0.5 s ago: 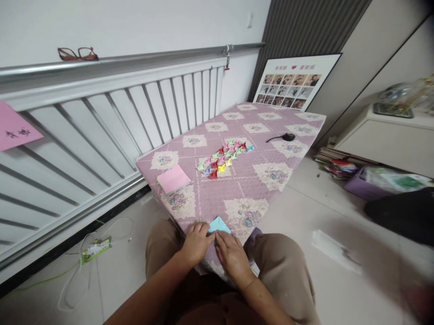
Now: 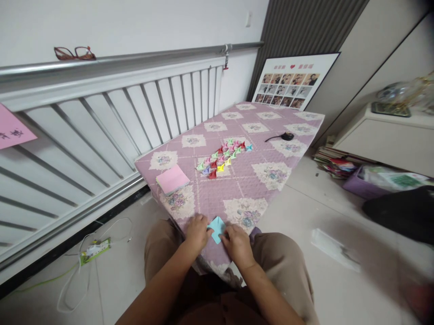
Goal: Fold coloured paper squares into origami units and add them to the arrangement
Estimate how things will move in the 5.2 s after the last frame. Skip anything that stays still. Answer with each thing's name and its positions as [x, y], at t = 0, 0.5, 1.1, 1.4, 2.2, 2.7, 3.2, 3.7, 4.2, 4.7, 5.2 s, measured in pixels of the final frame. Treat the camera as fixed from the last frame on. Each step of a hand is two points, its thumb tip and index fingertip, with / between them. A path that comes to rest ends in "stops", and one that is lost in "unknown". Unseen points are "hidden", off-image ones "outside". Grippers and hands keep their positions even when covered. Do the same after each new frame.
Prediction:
light blue origami paper: [216, 228] [218, 229] [219, 228] [218, 227] [216, 230] [217, 223] [217, 239] [219, 238] [219, 239] [216, 238] [220, 237]
left hand: [211, 230]/[208, 226] [212, 231]/[211, 222] [216, 233]/[219, 233] [214, 241]/[220, 238] [212, 248]/[220, 242] [201, 234]/[204, 220] [209, 244]/[213, 244] [211, 241]/[209, 243] [213, 238]/[208, 238] [209, 238]/[206, 238] [213, 242]/[221, 235]
right hand: [223, 234]/[224, 235] [224, 234]/[223, 225] [226, 236]/[224, 236] [224, 231]/[224, 225] [221, 233]/[220, 233] [223, 226]/[220, 226] [221, 244]/[220, 245] [228, 239]/[231, 244] [226, 245]/[223, 240] [219, 256]/[217, 240] [219, 257]/[216, 244]

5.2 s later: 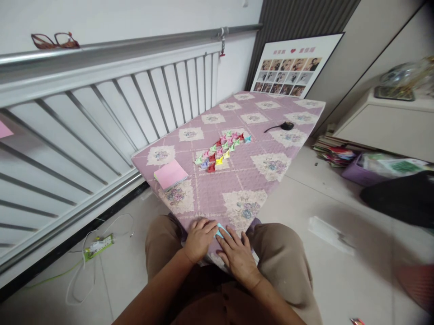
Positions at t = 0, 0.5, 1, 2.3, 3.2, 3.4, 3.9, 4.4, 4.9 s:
light blue origami paper: [220, 230] [215, 233] [215, 233] [223, 234] [227, 242] [226, 245] [227, 241] [227, 229] [228, 240]
left hand: [213, 236]/[221, 229] [213, 239]/[219, 225] [214, 233]/[218, 227] [219, 245]/[218, 244] [219, 248]/[222, 248] [217, 250]/[219, 248] [221, 241]/[216, 241] [225, 232]/[221, 219] [229, 244]/[233, 239]
right hand: [219, 250]/[216, 237] [218, 239]/[217, 234] [219, 233]/[218, 232] [227, 235]/[225, 237] [228, 242]/[221, 226] [229, 244]/[221, 230] [228, 243]/[232, 252] [230, 231]/[235, 236] [229, 229]/[232, 236]

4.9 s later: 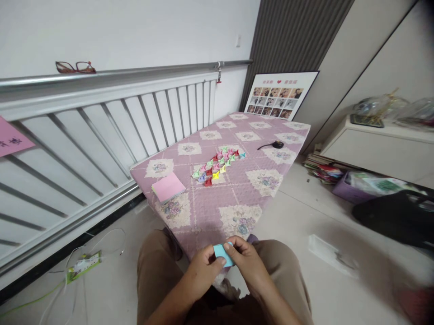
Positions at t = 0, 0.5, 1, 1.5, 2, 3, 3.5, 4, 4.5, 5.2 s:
light blue origami paper: [223, 255] [220, 254] [214, 243] stops
left hand: [224, 259]/[228, 254] [217, 262]/[220, 265] [210, 251]/[206, 243] [211, 255]/[215, 251] [210, 245]/[212, 243] [210, 240]/[212, 241] [209, 243]/[210, 245] [208, 249]/[211, 245] [208, 259]/[215, 251] [212, 244]/[210, 238]
right hand: [224, 242]/[226, 251] [222, 243]/[223, 248] [216, 236]/[218, 240] [217, 236]/[217, 238] [224, 245]/[222, 245] [223, 245]/[221, 248] [222, 249]/[219, 251] [223, 252]/[217, 249] [223, 255]/[217, 248] [221, 259]/[214, 250]

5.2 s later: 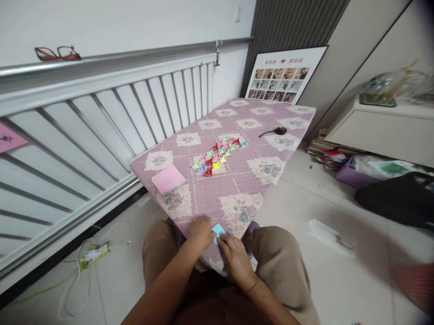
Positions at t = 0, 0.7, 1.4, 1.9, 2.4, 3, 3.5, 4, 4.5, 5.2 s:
light blue origami paper: [218, 232] [219, 234] [216, 241] [215, 238] [215, 238] [216, 239] [214, 237] [211, 236] [213, 244] [215, 240]
left hand: [213, 233]/[212, 227] [212, 235]/[213, 235] [212, 244]/[212, 246] [210, 241]/[208, 243] [210, 238]/[206, 237] [212, 244]/[217, 239] [210, 237]/[214, 239] [211, 239]/[218, 231] [210, 244]/[218, 223] [215, 242]/[217, 244]
right hand: [223, 246]/[216, 239] [227, 235]/[226, 223] [221, 244]/[218, 244] [221, 237]/[223, 243] [222, 237]/[224, 241] [219, 244]/[217, 241] [217, 238]/[218, 240] [217, 235]/[215, 236] [219, 244]/[215, 250] [219, 243]/[221, 245]

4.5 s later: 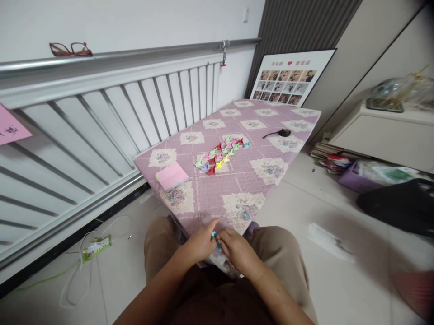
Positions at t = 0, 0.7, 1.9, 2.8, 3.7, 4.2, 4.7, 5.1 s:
left hand: [212, 239]/[220, 220] [218, 237]/[219, 240] [218, 238]/[217, 240] [218, 240]/[218, 241] [208, 233]/[211, 232] [210, 231]/[211, 232] [210, 233]/[210, 236] [209, 237]/[210, 238]
right hand: [221, 240]/[217, 245] [222, 238]/[223, 240] [219, 229]/[220, 232] [221, 234]/[221, 233] [220, 235]/[217, 233] [221, 236]/[219, 236] [219, 235]/[218, 240] [221, 238]/[217, 243]

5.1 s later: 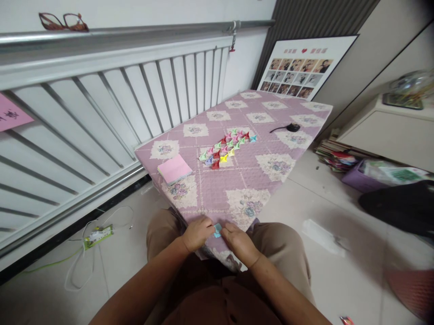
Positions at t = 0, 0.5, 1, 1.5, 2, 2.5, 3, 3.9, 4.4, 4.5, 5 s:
left hand: [212, 232]/[213, 233] [213, 235]/[217, 233] [211, 242]/[218, 232] [215, 230]/[214, 226] [214, 230]/[215, 230] [216, 234]/[215, 236] [216, 235]/[215, 238] [216, 232]/[213, 231] [214, 237]/[215, 237] [214, 237]/[215, 238] [215, 232]/[216, 236]
right hand: [225, 234]/[221, 239] [225, 240]/[218, 235] [226, 244]/[218, 234] [223, 242]/[219, 233] [223, 233]/[221, 233] [223, 235]/[222, 236] [224, 235]/[224, 237] [223, 230]/[228, 234] [225, 242]/[225, 236] [227, 240]/[225, 237] [226, 233]/[226, 239]

